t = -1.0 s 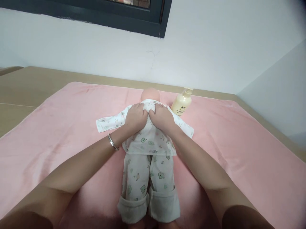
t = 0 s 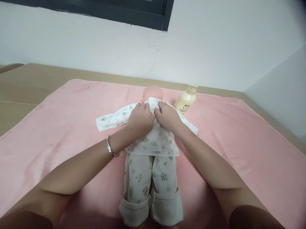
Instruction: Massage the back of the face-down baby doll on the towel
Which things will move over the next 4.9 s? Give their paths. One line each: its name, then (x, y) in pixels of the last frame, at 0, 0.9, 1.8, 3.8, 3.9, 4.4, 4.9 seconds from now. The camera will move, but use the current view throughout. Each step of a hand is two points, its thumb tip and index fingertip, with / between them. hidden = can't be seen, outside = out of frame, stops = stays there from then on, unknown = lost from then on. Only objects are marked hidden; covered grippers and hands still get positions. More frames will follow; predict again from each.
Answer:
left hand: (149, 113)/(149, 117) (146, 107)/(147, 111) (147, 108)/(148, 109) (145, 108)/(147, 102) stops
right hand: (157, 108)/(155, 111) (152, 117)/(154, 106) (151, 114)/(156, 105) unknown

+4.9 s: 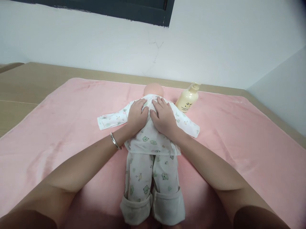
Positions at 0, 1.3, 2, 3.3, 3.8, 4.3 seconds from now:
left hand: (145, 108)/(148, 101) (145, 108)/(148, 101) (145, 107)/(148, 101) (146, 107)/(148, 101) (146, 107)/(148, 101) (143, 102)/(143, 97)
right hand: (152, 110)/(151, 101) (161, 165)/(152, 155) (158, 155)/(152, 152) (160, 167)/(160, 175) (163, 160)/(165, 167) (209, 93)/(203, 77)

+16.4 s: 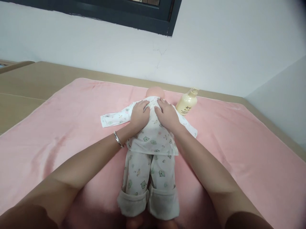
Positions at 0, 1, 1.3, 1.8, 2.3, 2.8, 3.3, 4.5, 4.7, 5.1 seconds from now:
left hand: (147, 107)/(152, 102) (148, 107)/(151, 103) (148, 108)/(151, 103) (150, 106)/(149, 102) (152, 108)/(151, 107) (156, 115)/(155, 111) (152, 110)/(152, 106) (150, 107)/(147, 107) (151, 107)/(146, 107) (151, 108)/(150, 107)
right hand: (157, 106)/(157, 99) (153, 112)/(153, 103) (153, 107)/(160, 101) (156, 111)/(160, 107) (158, 108)/(159, 108) (159, 107)/(164, 100) (157, 107)/(159, 107) (155, 110)/(157, 110) (157, 107)/(159, 107) (156, 112)/(157, 109)

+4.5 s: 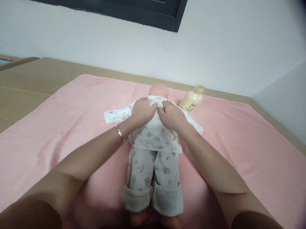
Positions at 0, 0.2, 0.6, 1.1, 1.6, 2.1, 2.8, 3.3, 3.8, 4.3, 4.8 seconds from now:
left hand: (154, 103)/(150, 104) (155, 104)/(150, 104) (155, 105)/(153, 104) (155, 106)/(155, 107) (156, 108)/(155, 107) (155, 103)/(153, 107) (153, 104)/(151, 110) (155, 107)/(152, 113) (154, 108)/(152, 114) (153, 102)/(152, 108) (153, 102)/(152, 107)
right hand: (159, 107)/(161, 107) (161, 104)/(162, 104) (160, 109)/(161, 106) (161, 105)/(163, 103) (162, 103)/(164, 99) (159, 106)/(160, 102) (161, 107)/(160, 106) (160, 104)/(161, 104) (160, 104)/(160, 105) (159, 108)/(159, 109) (159, 103)/(160, 102)

